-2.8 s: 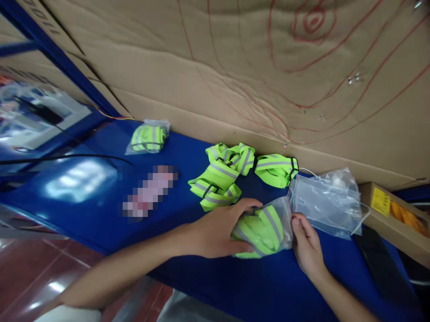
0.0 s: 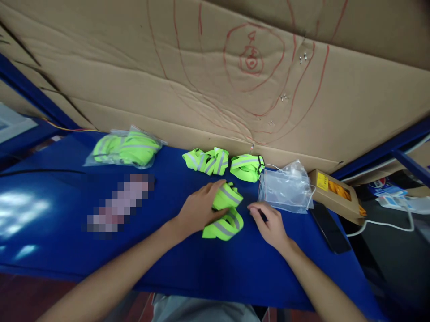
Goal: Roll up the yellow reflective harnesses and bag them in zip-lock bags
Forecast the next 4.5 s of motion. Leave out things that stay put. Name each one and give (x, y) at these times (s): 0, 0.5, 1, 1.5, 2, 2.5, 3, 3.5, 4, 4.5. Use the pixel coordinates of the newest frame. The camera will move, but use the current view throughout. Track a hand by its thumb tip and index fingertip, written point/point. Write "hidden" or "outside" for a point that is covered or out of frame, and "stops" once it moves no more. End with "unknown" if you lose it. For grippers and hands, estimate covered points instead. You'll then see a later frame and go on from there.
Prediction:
yellow reflective harness: (224, 213) (228, 243) (229, 258) (232, 256) (226, 243) (234, 241) (237, 240) (234, 227) (232, 235) (237, 245)
left hand: (229, 209)/(225, 182) (234, 205)/(238, 204) (237, 208)/(244, 240) (238, 237)/(248, 229) (234, 198)/(232, 203) (237, 229)/(242, 194) (232, 214)/(236, 200) (228, 198)/(223, 181) (232, 207)/(234, 191) (234, 242)/(243, 203)
right hand: (253, 211)/(249, 211) (235, 244)/(249, 204) (237, 239)/(238, 219) (248, 215)/(236, 214) (239, 230)/(245, 201) (254, 207)/(251, 207) (260, 198)/(248, 210) (258, 211)/(269, 191) (251, 223)/(250, 205) (258, 227)/(257, 201)

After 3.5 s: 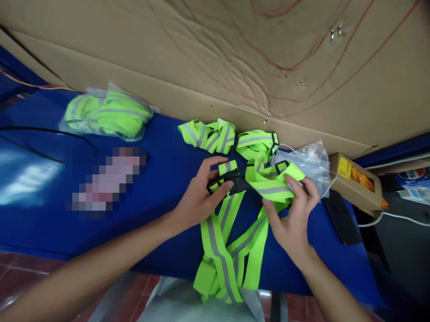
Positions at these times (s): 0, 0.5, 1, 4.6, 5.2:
yellow reflective harness: (240, 219) (238, 229) (242, 240) (230, 285) (220, 236)
left hand: (234, 184)/(228, 163) (238, 196)/(242, 176) (240, 235)/(251, 191) (152, 130)/(159, 77) (222, 196)/(253, 172)
right hand: (269, 200)/(285, 179) (259, 213)/(263, 195) (267, 218)/(271, 191) (426, 215)/outside (275, 204)/(261, 181)

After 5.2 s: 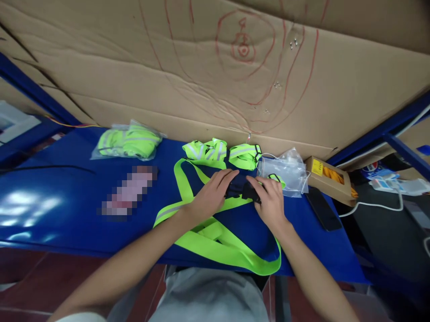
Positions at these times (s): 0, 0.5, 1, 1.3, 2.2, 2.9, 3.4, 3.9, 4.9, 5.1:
yellow reflective harness: (218, 224) (217, 223) (222, 225) (230, 223) (224, 251) (257, 253) (233, 222) (235, 224) (230, 225) (227, 225)
left hand: (219, 193)/(240, 172) (219, 193)/(240, 171) (241, 215)/(242, 164) (250, 222)/(254, 166) (193, 314)/(253, 235) outside (237, 229)/(253, 195) (240, 214)/(249, 171) (238, 219)/(242, 214) (241, 204)/(240, 218)
right hand: (261, 197)/(246, 178) (261, 198)/(247, 178) (254, 201)/(247, 175) (262, 185)/(270, 150) unknown

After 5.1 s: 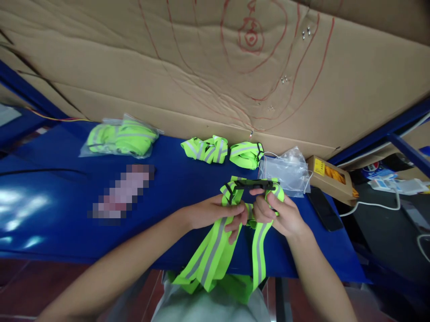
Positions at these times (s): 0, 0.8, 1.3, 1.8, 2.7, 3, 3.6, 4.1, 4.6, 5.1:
yellow reflective harness: (232, 231) (233, 228) (232, 231) (262, 203) (251, 225) (242, 226) (252, 220) (241, 227) (267, 216) (255, 231)
left hand: (247, 208)/(245, 222) (250, 207)/(254, 194) (251, 213)/(254, 205) (286, 212)/(292, 206) (275, 223)/(282, 230) (265, 221)/(266, 226) (269, 240)/(270, 246) (267, 225)/(269, 220) (276, 257)/(286, 255) (272, 257)/(278, 265)
right hand: (268, 192)/(250, 194) (250, 190)/(247, 190) (243, 203)/(243, 177) (296, 121)/(278, 143) (274, 170)/(258, 178) (247, 208)/(251, 194) (255, 179)/(254, 195) (239, 205)/(236, 177) (268, 169)/(269, 168) (255, 193)/(253, 195)

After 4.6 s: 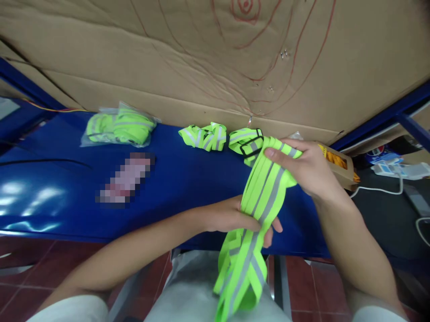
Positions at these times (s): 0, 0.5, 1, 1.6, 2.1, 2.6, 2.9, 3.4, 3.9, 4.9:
yellow reflective harness: (262, 197) (252, 212) (244, 213) (243, 202) (241, 205) (235, 203) (234, 205) (240, 200) (249, 190) (242, 186)
left hand: (270, 234)/(281, 233) (266, 234)/(274, 243) (254, 215)/(257, 216) (262, 214)/(265, 208) (259, 223)/(260, 217) (257, 212)/(255, 215) (252, 213)/(255, 212) (251, 218)/(252, 218) (250, 210)/(243, 217) (248, 206)/(248, 210)
right hand: (264, 151)/(266, 151) (252, 176)/(250, 180) (248, 222)/(237, 183) (249, 181)/(249, 174) (254, 169)/(253, 174) (250, 179)/(245, 170) (234, 198)/(233, 174) (243, 184)/(243, 177) (257, 169)/(247, 176) (243, 188)/(246, 176)

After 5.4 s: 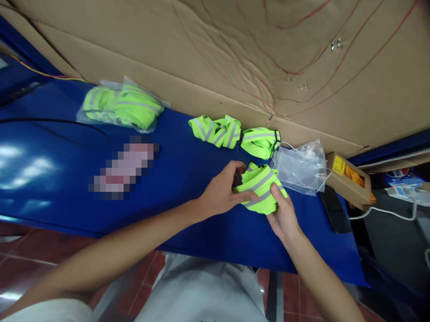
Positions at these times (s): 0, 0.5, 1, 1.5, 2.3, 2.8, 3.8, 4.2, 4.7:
yellow reflective harness: (259, 188) (268, 181) (259, 181) (245, 175) (253, 190) (254, 207) (253, 201) (249, 196) (246, 185)
clear zip-lock bag: hidden (306, 170) (306, 170) (306, 170) (309, 158) (260, 153) (268, 159) (262, 155) (263, 147)
left hand: (259, 199)/(247, 174) (261, 197)/(257, 169) (262, 189)/(259, 172) (254, 177)/(250, 167) (258, 200)/(253, 171) (256, 220)/(262, 192) (252, 214)/(257, 174) (256, 205)/(258, 181) (254, 191)/(247, 173)
right hand: (269, 184)/(259, 180) (265, 187)/(273, 181) (264, 189)/(269, 174) (245, 189)/(248, 174) (289, 171)/(288, 173) (263, 184)/(258, 182) (272, 183)/(262, 179) (271, 181)/(265, 180) (273, 187)/(267, 180)

